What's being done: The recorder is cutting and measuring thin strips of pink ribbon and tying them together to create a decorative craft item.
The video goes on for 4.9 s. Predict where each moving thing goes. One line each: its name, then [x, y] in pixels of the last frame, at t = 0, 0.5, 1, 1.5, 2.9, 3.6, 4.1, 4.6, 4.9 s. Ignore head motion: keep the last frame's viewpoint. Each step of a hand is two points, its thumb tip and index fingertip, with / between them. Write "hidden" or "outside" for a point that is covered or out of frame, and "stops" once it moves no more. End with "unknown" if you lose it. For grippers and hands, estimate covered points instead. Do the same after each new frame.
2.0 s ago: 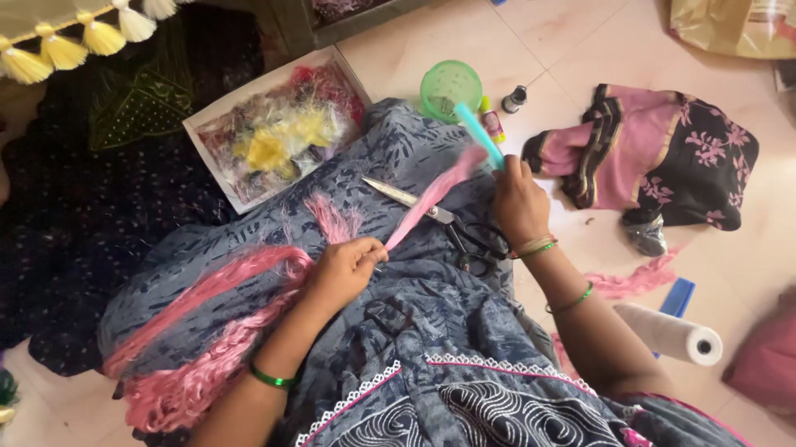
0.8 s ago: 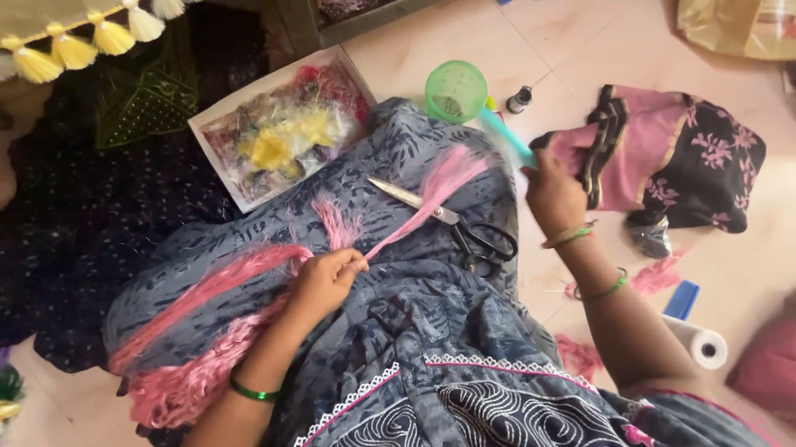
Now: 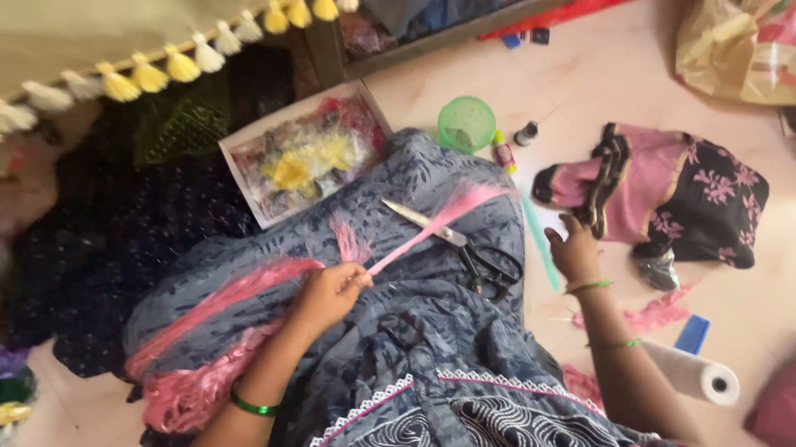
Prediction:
black-handled metal scissors: [459, 241] [459, 241] [459, 241] [459, 241] [398, 247] [432, 266] stops
thin pink thread strand: [432, 227] [340, 240] [359, 237] [380, 243] [313, 218] [276, 217] [293, 205] [303, 198] [306, 199]
small metal pin: hidden hidden hidden hidden hidden hidden hidden [463, 113] [447, 100]
left hand: [363, 281]/[364, 282] [267, 248]/[274, 250] [357, 245]/[349, 211] [373, 251]/[369, 248] [310, 193]/[309, 195] [292, 209]/[283, 210] [308, 198]/[298, 202] [315, 192]/[312, 192] [323, 195]/[327, 191]
right hand: [549, 229]/[563, 215] [419, 232]/[417, 245] [367, 234]/[367, 238] [393, 236]/[394, 242] [405, 305]/[413, 302] [492, 235]/[480, 225] [456, 167]/[453, 159] [460, 123]/[460, 123] [451, 123]/[442, 106]

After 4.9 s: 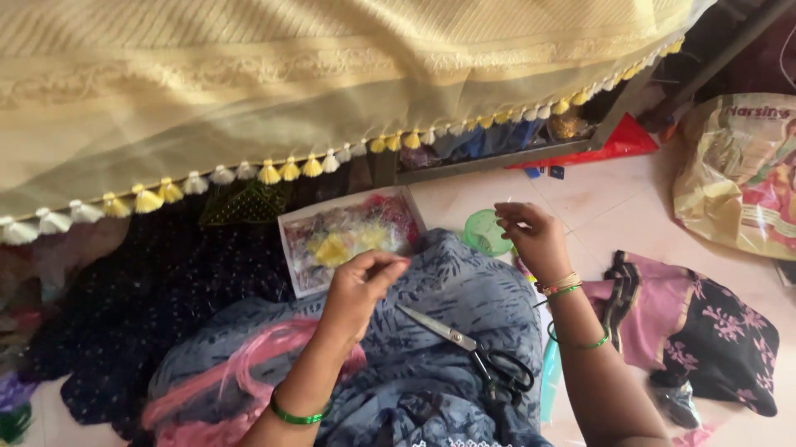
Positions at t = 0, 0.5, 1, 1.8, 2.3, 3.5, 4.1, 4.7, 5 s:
thin pink thread strand: [386, 271] outside [423, 301] [420, 303] [430, 315] [409, 263] [409, 295] [515, 305] [729, 317]
small metal pin: [505, 205] [474, 243] [448, 294] [425, 314] [432, 317] [436, 299] hidden hidden hidden
left hand: [401, 269]/[404, 266] outside [432, 316]/[435, 307] [416, 307]/[415, 298] [430, 324]/[434, 315] [403, 272]/[411, 269] [413, 254]/[421, 264] [412, 353]/[417, 359] [355, 329]/[358, 333]
right hand: [506, 223]/[500, 209] [476, 250]/[475, 238] [459, 306]/[458, 299] [432, 327]/[431, 320] [446, 312]/[438, 315] [429, 293]/[422, 283] [427, 289]/[418, 284] [686, 212]/[675, 207] outside

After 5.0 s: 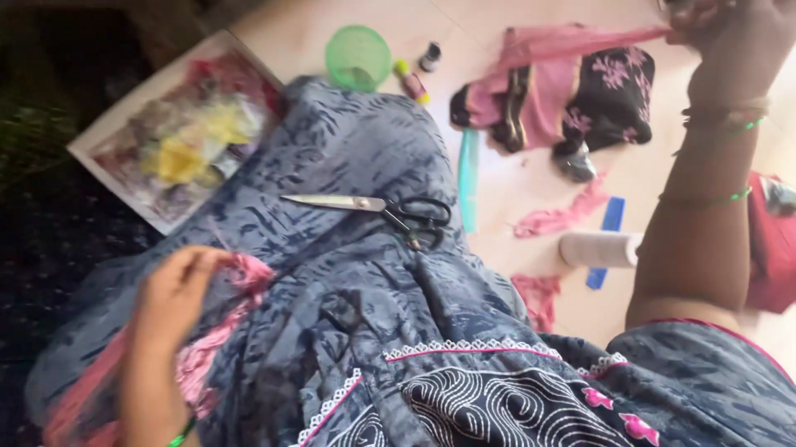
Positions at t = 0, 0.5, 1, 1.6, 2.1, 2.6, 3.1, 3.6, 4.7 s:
thin pink thread strand: [585, 41] [565, 144] hidden hidden hidden hidden hidden hidden hidden
long pink thread bundle: [106, 363] [106, 363] [106, 363] [114, 297] outside outside outside outside outside
left hand: [213, 255]/[223, 256] [172, 283]/[171, 282] outside [138, 334]/[100, 291] outside outside outside outside outside
right hand: outside/[707, 10] [557, 147]/[558, 146] [354, 144]/[346, 142] [149, 235]/[168, 239] [31, 235]/[6, 223] [150, 149]/[155, 155] outside [211, 99]/[203, 105] [109, 171]/[101, 174]

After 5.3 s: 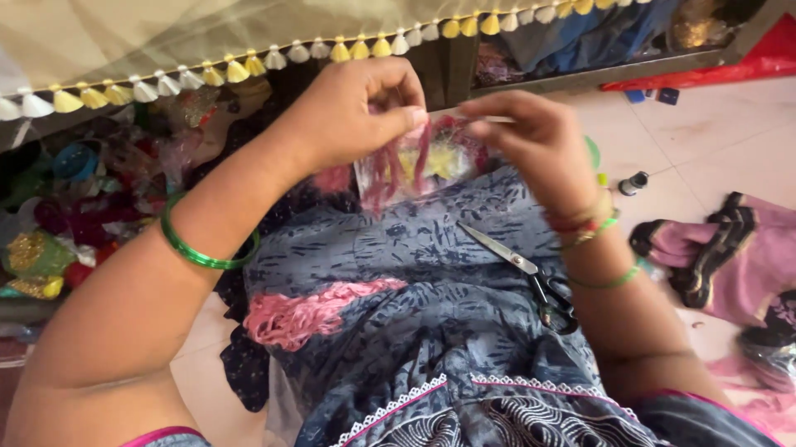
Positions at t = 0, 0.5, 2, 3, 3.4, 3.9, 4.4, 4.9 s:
long pink thread bundle: [398, 155] [443, 170] [428, 201] [456, 205] [434, 222] [461, 232] [467, 200] [468, 228]
left hand: [421, 118]/[412, 114] [393, 169]/[391, 170] [439, 185]/[435, 190] [417, 207]/[433, 196] [424, 198]/[430, 195] [401, 237]/[403, 246] [445, 201]/[444, 216] [464, 206]/[464, 221]
right hand: [477, 131]/[470, 109] [505, 170]/[497, 181] [449, 198]/[434, 191] [496, 245]/[483, 171] [500, 186]/[492, 179] [542, 223]/[538, 229] [531, 166]/[536, 170] [683, 262]/[683, 241]

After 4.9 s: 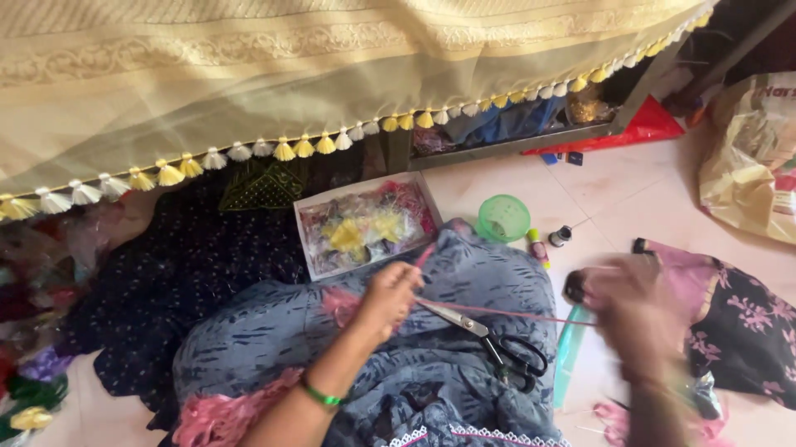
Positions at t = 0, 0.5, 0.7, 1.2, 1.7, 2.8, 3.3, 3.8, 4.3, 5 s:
long pink thread bundle: [417, 292] [403, 314] [401, 300] [366, 248] [362, 232] [493, 201] [596, 195] [659, 163] [691, 202] [430, 234]
thin pink thread strand: hidden hidden hidden hidden hidden hidden [508, 287] [421, 329] [301, 300] [368, 256]
left hand: [411, 270]/[412, 285] [438, 288]/[433, 296] [374, 289]/[371, 305] [380, 209]/[385, 228] [331, 176]/[333, 196] [358, 220]/[364, 233] [456, 345]/[456, 356] [389, 306]/[393, 310] [288, 217]/[297, 225] [340, 228]/[338, 234]
right hand: [603, 303]/[599, 285] [446, 301]/[442, 272] [481, 291]/[478, 291] [519, 214]/[514, 208] [444, 250]/[437, 262] [560, 173]/[548, 193] [642, 168]/[638, 173] [737, 122]/[726, 121] [674, 166]/[673, 162] [529, 219]/[526, 217]

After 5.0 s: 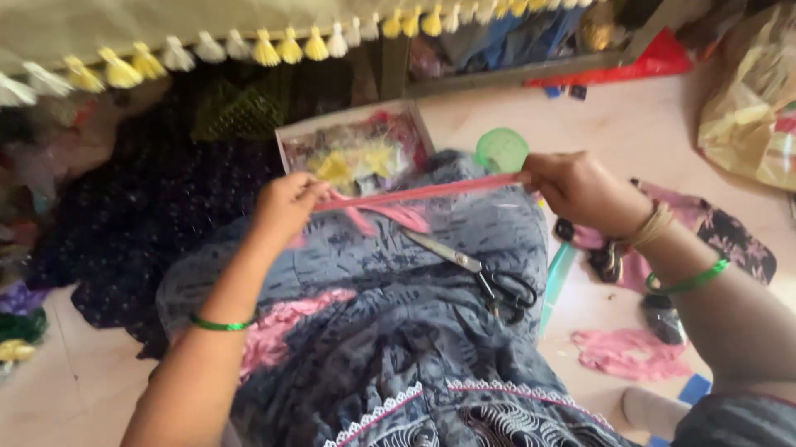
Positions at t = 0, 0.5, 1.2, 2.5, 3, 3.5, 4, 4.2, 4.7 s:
teal plastic comb: [556, 286] [556, 286] [565, 259] [558, 198] [552, 197] [579, 196] [586, 262] [621, 244] [621, 244]
long pink thread bundle: [423, 192] [416, 234] [470, 219] stops
thin pink thread strand: [354, 214] [337, 222] [432, 155] [480, 221] [481, 236] [465, 240] [475, 237] [475, 232] [346, 237]
left hand: [325, 183]/[323, 190] [330, 190]/[325, 188] [447, 126]/[440, 133] [422, 249]/[423, 255] [412, 264]/[411, 269] [396, 262]/[396, 268] [414, 256]/[415, 260] [432, 248]/[433, 256] [248, 252]/[255, 260]
right hand: [529, 179]/[526, 177] [518, 251]/[516, 245] [537, 291]/[566, 275] [568, 231]/[562, 226] [576, 224]/[580, 212] [583, 233]/[586, 237] [557, 238]/[562, 228] [456, 241]/[447, 231] [444, 224]/[440, 236]

